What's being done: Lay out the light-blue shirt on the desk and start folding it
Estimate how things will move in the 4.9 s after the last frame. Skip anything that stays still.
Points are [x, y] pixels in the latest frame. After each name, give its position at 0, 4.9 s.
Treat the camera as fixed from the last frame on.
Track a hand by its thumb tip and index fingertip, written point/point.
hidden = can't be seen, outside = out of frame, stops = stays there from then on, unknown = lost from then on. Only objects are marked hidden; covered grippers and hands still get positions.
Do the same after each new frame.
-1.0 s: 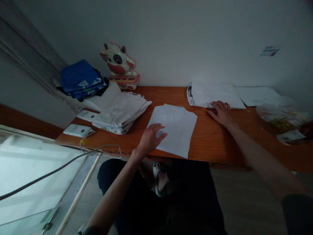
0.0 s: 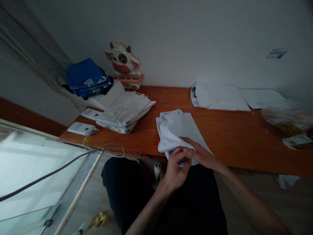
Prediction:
light-blue short-sleeved shirt: [181, 135] [203, 153]
left hand: [190, 160]/[196, 156] [179, 171]/[176, 168]
right hand: [184, 151]/[179, 140] [232, 164]/[226, 151]

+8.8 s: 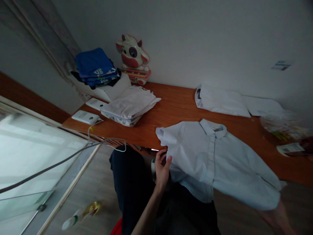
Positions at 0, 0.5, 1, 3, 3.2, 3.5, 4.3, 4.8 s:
light-blue short-sleeved shirt: [213, 160] [221, 168] [205, 172] [209, 167] [210, 167] [210, 168] [206, 165] [206, 166]
left hand: [171, 157]/[166, 151] [169, 159]/[171, 156] [177, 168]/[176, 168] [165, 183]/[165, 176] [164, 169]/[165, 167] [148, 150]/[150, 159] [176, 174]/[178, 175] [176, 174]/[176, 176]

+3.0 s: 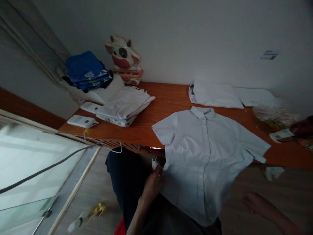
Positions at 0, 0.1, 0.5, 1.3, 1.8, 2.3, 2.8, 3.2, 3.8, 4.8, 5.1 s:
left hand: [164, 178]/[164, 171] [162, 165]/[162, 163] [144, 148]/[147, 157] [175, 169]/[176, 169] [175, 169]/[174, 171] [169, 164]/[170, 166] [168, 165]/[168, 172] [169, 164]/[169, 164] [174, 147]/[173, 147] [171, 146]/[177, 141] [170, 145]/[172, 141]

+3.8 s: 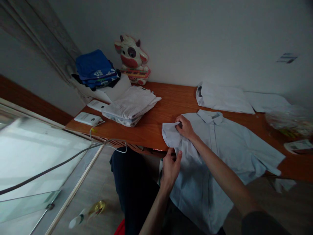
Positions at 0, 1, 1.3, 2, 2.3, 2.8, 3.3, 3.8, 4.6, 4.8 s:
left hand: [180, 152]/[178, 151] [176, 150]/[183, 146] [176, 149]/[178, 145] [176, 151]/[177, 150] [170, 153]/[174, 148] [190, 150]/[186, 137] [189, 151]/[183, 138] [186, 151]/[183, 138] [184, 159]/[187, 152] [183, 158]/[187, 152]
right hand: [177, 125]/[177, 124] [202, 124]/[200, 124] [183, 121]/[187, 122] [182, 121]/[179, 119] [181, 122]/[180, 117] [188, 127]/[184, 118] [177, 129]/[175, 118] stops

